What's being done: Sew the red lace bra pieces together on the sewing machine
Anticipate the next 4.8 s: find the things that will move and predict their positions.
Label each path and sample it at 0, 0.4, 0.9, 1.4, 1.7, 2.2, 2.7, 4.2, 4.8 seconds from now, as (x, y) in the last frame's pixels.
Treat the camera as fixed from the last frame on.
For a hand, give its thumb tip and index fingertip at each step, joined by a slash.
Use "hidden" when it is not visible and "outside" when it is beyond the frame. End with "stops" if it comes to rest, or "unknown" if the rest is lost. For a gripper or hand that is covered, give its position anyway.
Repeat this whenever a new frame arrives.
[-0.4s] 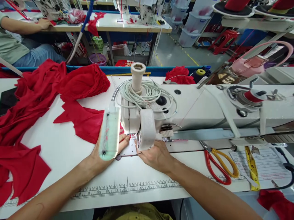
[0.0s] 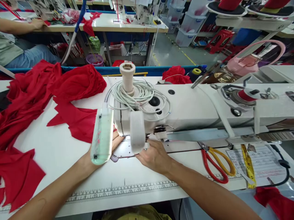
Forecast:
red lace bra: (80, 121) (79, 122) (60, 157) (50, 202) (65, 193) (70, 191) (69, 193) (124, 219) (126, 163)
pink thread snips: (175, 139) (175, 139) (175, 139) (175, 139) (175, 138) (174, 136) (141, 184) hidden (183, 156)
right hand: (137, 146)/(143, 155) (138, 146)/(139, 151) (133, 153)/(131, 154) (120, 210)/(116, 199) (175, 137)/(168, 133) (187, 148)/(180, 145) (146, 196)/(148, 186) (179, 194)/(177, 187) (143, 167)/(134, 161)

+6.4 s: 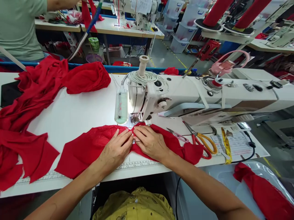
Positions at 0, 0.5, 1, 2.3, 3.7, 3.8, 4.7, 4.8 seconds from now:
left hand: (129, 145)/(135, 138) (130, 141)/(134, 134) (129, 143)/(127, 127) (129, 149)/(130, 134) (124, 148)/(126, 136) (124, 148)/(125, 135) (122, 148)/(131, 137) (122, 148)/(130, 137)
right hand: (136, 138)/(133, 131) (140, 138)/(134, 134) (134, 146)/(135, 130) (140, 142)/(134, 134) (135, 154)/(131, 133) stops

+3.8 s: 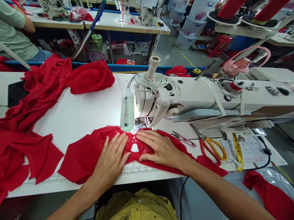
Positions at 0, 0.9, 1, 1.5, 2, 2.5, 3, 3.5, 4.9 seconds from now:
left hand: (128, 152)/(129, 137) (125, 151)/(135, 140) (125, 151)/(134, 140) (125, 151)/(133, 141) (125, 152)/(134, 141) (131, 145)/(133, 137) (128, 146)/(131, 136) (126, 149)/(137, 143) (133, 153)/(138, 145)
right hand: (139, 159)/(135, 136) (139, 161)/(135, 136) (140, 160)/(135, 136) (140, 159)/(135, 138) (140, 153)/(138, 138) (136, 146)/(132, 138) (135, 149)/(135, 136) (142, 141)/(134, 136) (137, 134)/(138, 136)

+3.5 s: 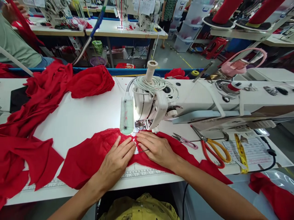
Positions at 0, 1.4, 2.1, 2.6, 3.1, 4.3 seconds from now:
left hand: (127, 152)/(138, 145) (134, 156)/(139, 148) (128, 150)/(131, 145) (131, 150)/(129, 136) stops
right hand: (142, 144)/(135, 139) (138, 137)/(139, 138) (135, 153)/(135, 143) (135, 153)/(137, 140) (135, 154)/(137, 140) (138, 155)/(137, 140)

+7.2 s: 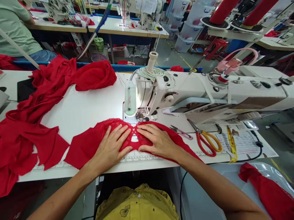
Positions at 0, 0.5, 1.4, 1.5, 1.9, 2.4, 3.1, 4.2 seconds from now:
red lace bra: (134, 136) (134, 136) (135, 136) (134, 137) (135, 140) (135, 141) (134, 137) (147, 174)
awl with dark red handle: hidden hidden hidden hidden (166, 113) (168, 120) stops
left hand: (130, 146)/(131, 130) (130, 147)/(131, 129) (130, 147)/(131, 130) (127, 149)/(129, 132) (115, 168)/(122, 162) (123, 151)/(130, 143) (122, 150)/(132, 130) (100, 150)/(102, 152)
right hand: (138, 149)/(136, 130) (141, 153)/(136, 130) (141, 151)/(136, 131) (147, 140)/(143, 126) (169, 117)/(164, 111) (143, 148)/(137, 144) (141, 155)/(134, 134) (194, 154)/(179, 148)

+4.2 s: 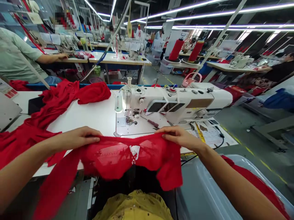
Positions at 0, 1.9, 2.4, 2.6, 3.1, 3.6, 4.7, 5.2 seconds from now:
red lace bra: (133, 154) (161, 156) (168, 146) (171, 143) (156, 146) (93, 129) (115, 124) (115, 124)
right hand: (162, 135)/(155, 135) (220, 156)/(211, 151) unknown

